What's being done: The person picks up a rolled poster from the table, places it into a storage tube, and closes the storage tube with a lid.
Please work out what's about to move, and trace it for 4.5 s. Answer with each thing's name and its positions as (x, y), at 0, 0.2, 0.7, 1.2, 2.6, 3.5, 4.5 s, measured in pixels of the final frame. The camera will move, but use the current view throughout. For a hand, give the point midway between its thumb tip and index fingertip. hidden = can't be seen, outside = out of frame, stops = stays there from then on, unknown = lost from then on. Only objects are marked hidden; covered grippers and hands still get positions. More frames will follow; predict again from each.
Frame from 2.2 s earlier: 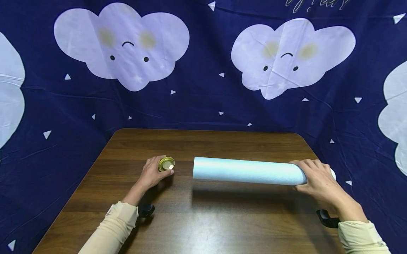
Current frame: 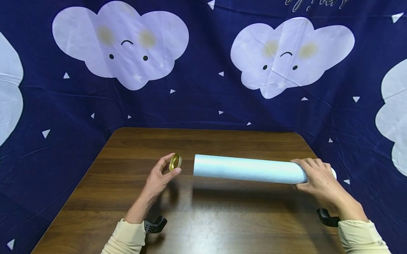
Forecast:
round gold metal lid: (175, 162) (177, 162) (182, 163) (187, 164) (191, 166) (192, 171) hidden
left hand: (177, 162) (179, 162) (184, 163) (188, 164) (194, 168) (196, 174) (195, 169)

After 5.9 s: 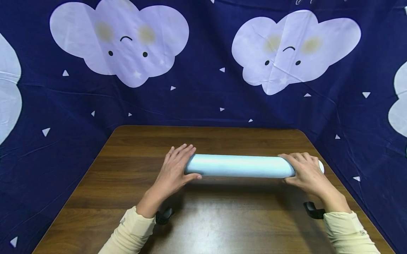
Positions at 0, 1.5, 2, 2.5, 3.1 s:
light blue storage tube: (254, 166) (237, 171) stops
left hand: (198, 164) (190, 169) stops
right hand: (282, 168) (261, 172) stops

